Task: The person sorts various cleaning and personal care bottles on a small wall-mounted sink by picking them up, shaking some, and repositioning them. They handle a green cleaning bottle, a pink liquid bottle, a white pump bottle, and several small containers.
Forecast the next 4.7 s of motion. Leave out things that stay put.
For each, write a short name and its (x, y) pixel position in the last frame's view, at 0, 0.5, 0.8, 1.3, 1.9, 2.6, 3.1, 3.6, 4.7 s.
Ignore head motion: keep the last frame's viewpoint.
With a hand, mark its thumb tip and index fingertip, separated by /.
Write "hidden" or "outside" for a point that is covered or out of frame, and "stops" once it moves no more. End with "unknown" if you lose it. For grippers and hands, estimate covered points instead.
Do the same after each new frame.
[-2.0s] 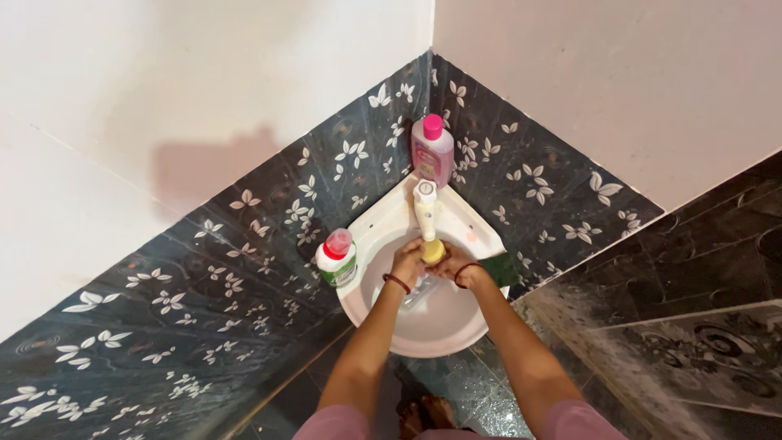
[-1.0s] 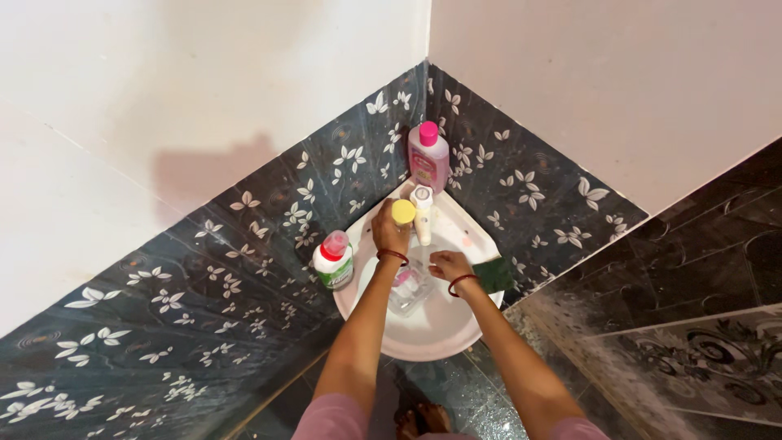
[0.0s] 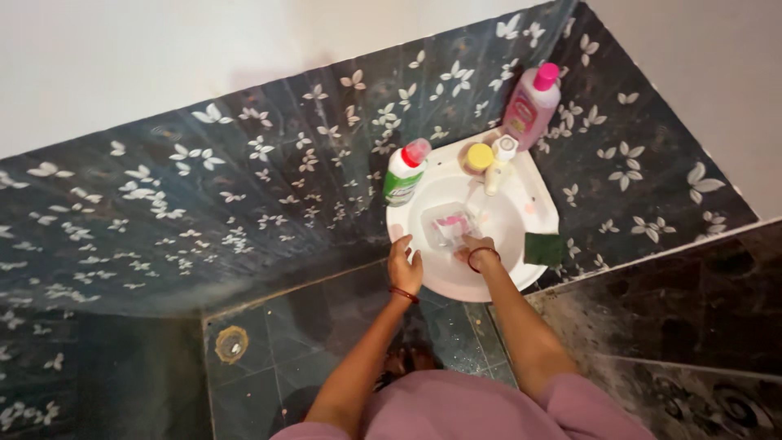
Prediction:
clear plastic container: (450, 227) (431, 238) (433, 238) (454, 242) stops
left hand: (417, 251)/(410, 235) (412, 251)/(405, 237) (416, 253)/(408, 238) (411, 255)/(404, 241) (405, 258)/(395, 244) (408, 253)/(399, 240) (432, 248)/(427, 232) (427, 249)/(422, 234) (421, 249)/(416, 235)
right hand: (461, 230)/(459, 239) (443, 244)/(436, 248) (444, 244)/(438, 250) (469, 234)/(482, 242) (463, 237)/(469, 234) (472, 221)/(480, 220) (483, 212)/(490, 197) (499, 201)/(486, 201) (500, 194)/(490, 192)

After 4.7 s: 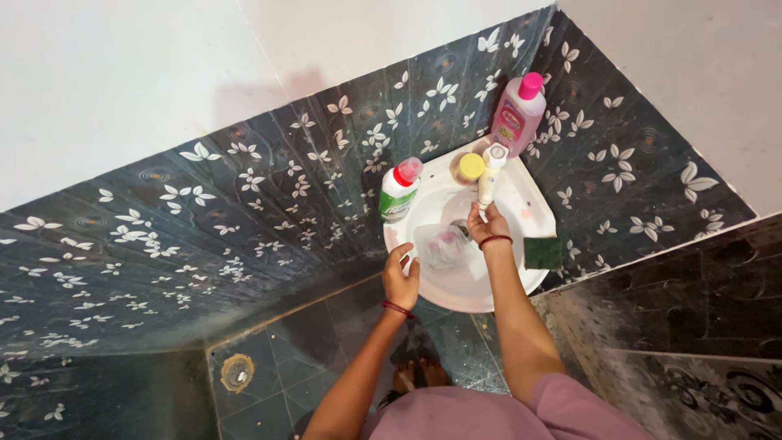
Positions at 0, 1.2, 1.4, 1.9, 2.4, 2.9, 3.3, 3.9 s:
left hand: (416, 259)/(410, 246) (504, 160)/(504, 147) (500, 164)/(509, 148) (497, 167)/(508, 154) (495, 166)/(507, 154) (498, 166)/(508, 152) (492, 193)/(494, 183) (489, 199)/(489, 188)
right hand: (491, 197)/(480, 196) (492, 215)/(492, 205) (494, 210)/(479, 209) (496, 204)/(480, 201) (493, 203)/(477, 198) (491, 207)/(488, 193) (488, 206)/(483, 192) (496, 194)/(473, 193)

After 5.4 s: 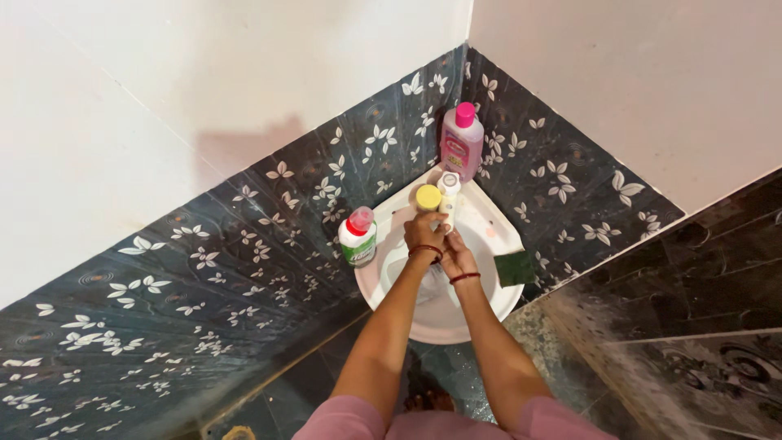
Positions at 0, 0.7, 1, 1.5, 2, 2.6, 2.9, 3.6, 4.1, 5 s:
left hand: (447, 227)/(445, 216) (453, 212)/(443, 207) (457, 193)/(442, 184) (461, 187)/(450, 186) (465, 187)/(446, 187) (410, 238)/(412, 245) (422, 239)/(429, 245) (434, 223)/(442, 226) (449, 193)/(442, 173) (453, 178)/(452, 177)
right hand: (454, 226)/(440, 218) (459, 221)/(439, 225) (461, 232)/(446, 235) (459, 231)/(448, 234) (459, 237)/(447, 235) (448, 226)/(439, 220) (450, 229)/(441, 226) (467, 172)/(452, 166) (459, 226)/(453, 226) (446, 239)/(439, 239)

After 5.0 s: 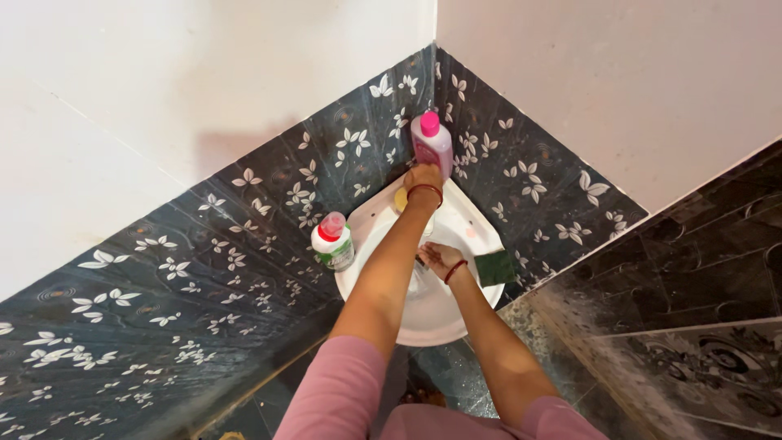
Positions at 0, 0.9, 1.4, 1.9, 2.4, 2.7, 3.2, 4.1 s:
pink liquid bottle: (431, 145) (431, 145) (430, 151) (424, 144) (430, 146) (434, 132) (424, 146) (392, 172)
left hand: (432, 176)/(431, 176) (436, 167)/(427, 173) (425, 169)/(418, 186) (399, 207)/(401, 212) (437, 131)/(442, 137) (427, 98)/(433, 100) (415, 140)/(413, 136) (320, 314)/(313, 306)
right hand: (428, 239)/(421, 238) (429, 233)/(422, 235) (436, 226)/(424, 221) (432, 231)/(425, 227) (418, 113)/(418, 125) (439, 109)/(436, 114) (450, 181)/(443, 175) (365, 272)/(361, 264)

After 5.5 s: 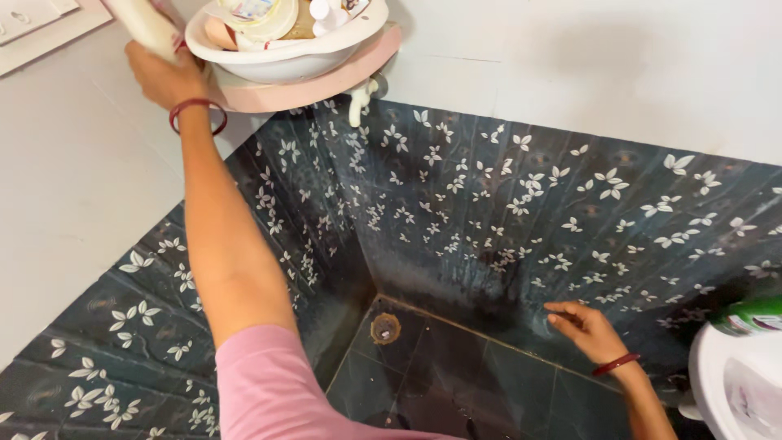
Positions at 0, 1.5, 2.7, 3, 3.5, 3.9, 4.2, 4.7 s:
white pump bottle: (147, 24) outside outside outside outside outside outside outside
left hand: (177, 39)/(144, 45) outside outside outside outside/(765, 438) outside/(760, 437) outside/(760, 439) outside
right hand: (552, 321)/(546, 307) outside outside outside outside outside outside outside

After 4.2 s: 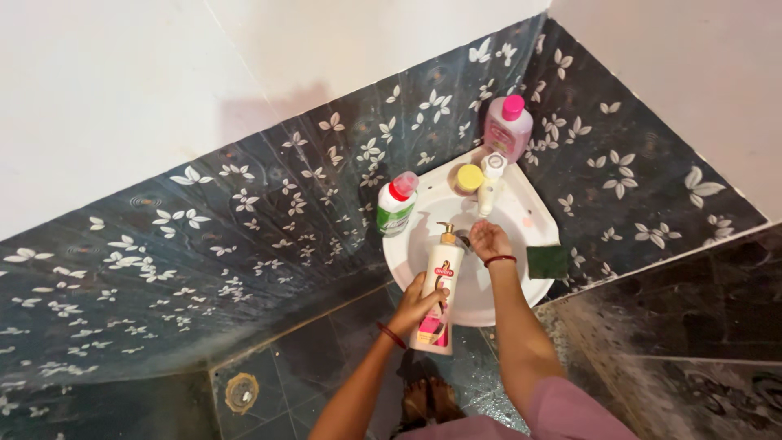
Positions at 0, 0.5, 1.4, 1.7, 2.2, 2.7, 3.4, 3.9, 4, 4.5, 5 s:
white pump bottle: (437, 295) (457, 281) (442, 280) (443, 280) (440, 282) (449, 269) (465, 240) (489, 242) (486, 251) (484, 267) (473, 257)
left hand: (445, 293)/(442, 281) (465, 278)/(459, 271) (450, 277)/(444, 272) (449, 272)/(445, 274) (438, 267)/(440, 277) (435, 252)/(450, 257) (454, 217)/(477, 225) (491, 247)/(489, 241) (494, 264)/(491, 245) (488, 279)/(499, 264) (478, 272)/(487, 255)
right hand: (486, 219)/(482, 214) (493, 213)/(485, 212) (469, 215)/(505, 199) (478, 220)/(492, 194) (482, 208)/(474, 202) (481, 218)/(473, 211) (458, 248)/(484, 215) (487, 194)/(508, 198) (486, 196)/(496, 198) (495, 210)/(495, 213) (507, 209)/(510, 203)

